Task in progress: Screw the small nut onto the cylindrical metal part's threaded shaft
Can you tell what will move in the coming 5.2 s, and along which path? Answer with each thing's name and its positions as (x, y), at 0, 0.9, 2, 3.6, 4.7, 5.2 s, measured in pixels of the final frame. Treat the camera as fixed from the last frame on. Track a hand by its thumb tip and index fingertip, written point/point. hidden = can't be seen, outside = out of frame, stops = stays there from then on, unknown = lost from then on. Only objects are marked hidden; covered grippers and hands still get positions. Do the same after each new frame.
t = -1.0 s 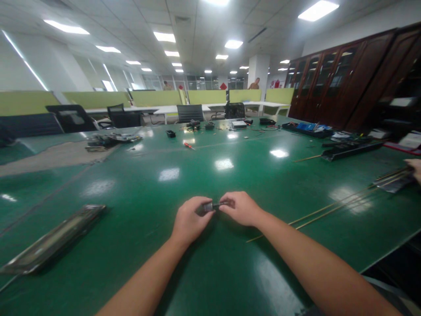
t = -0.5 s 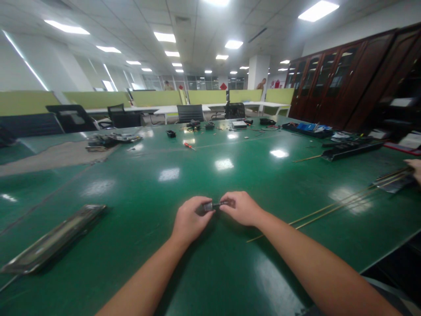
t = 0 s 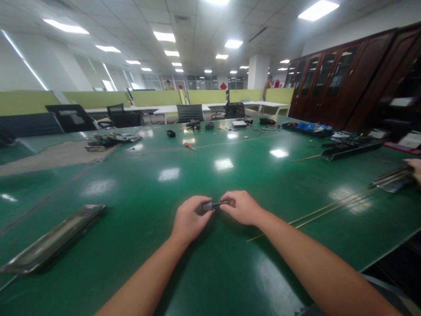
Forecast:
cylindrical metal part with threaded shaft: (208, 206) (207, 205) (206, 204) outside outside (137, 268)
left hand: (211, 209)/(211, 201) (209, 208)/(209, 200) (208, 207)/(207, 200) (186, 252)/(182, 224) unknown
right hand: (221, 207)/(220, 205) (224, 205)/(222, 203) (227, 203)/(226, 201) (224, 223)/(217, 217) (223, 220)/(217, 212) (223, 219)/(217, 212)

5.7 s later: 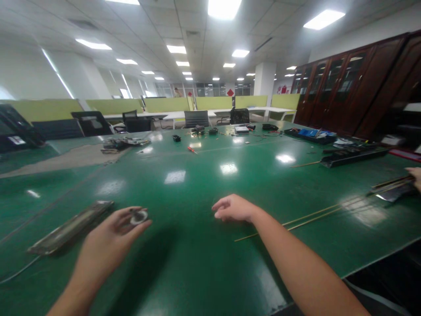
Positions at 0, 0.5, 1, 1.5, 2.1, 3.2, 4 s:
cylindrical metal part with threaded shaft: (181, 225) (207, 208) (206, 212) (206, 213) (205, 212) (204, 211) (203, 210)
right hand: (215, 218)/(211, 212) (214, 218)/(211, 202) (215, 216)/(212, 212) (213, 215)/(211, 213) (214, 214)/(212, 212) (215, 212)/(214, 210) (218, 209)/(217, 208)

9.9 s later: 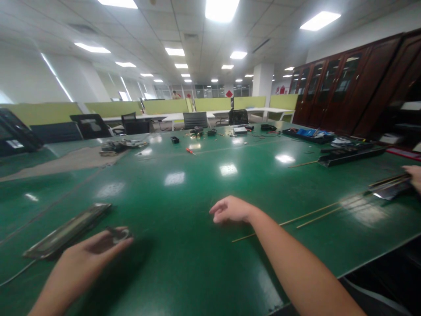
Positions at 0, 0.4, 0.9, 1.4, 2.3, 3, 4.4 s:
right hand: (214, 224)/(209, 215) (216, 212)/(211, 198) (212, 216)/(208, 208) (211, 216)/(207, 213) (211, 216)/(209, 213) (211, 215)/(211, 213) (214, 211)/(213, 209)

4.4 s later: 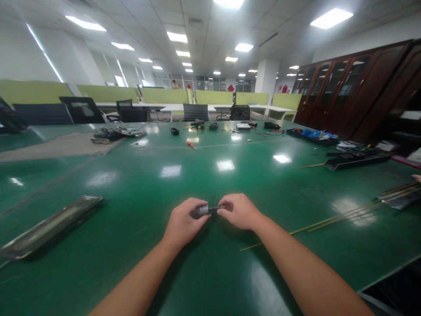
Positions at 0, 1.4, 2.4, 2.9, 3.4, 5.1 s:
cylindrical metal part with threaded shaft: (204, 210) (200, 207) (126, 234) hidden hidden hidden
left hand: (208, 214)/(207, 206) (205, 211)/(203, 203) (139, 243)/(130, 234) unknown
right hand: (219, 211)/(218, 209) (222, 208)/(221, 207) (225, 204)/(225, 203) (224, 205)/(223, 203) (216, 217)/(213, 209) (219, 212)/(216, 205)

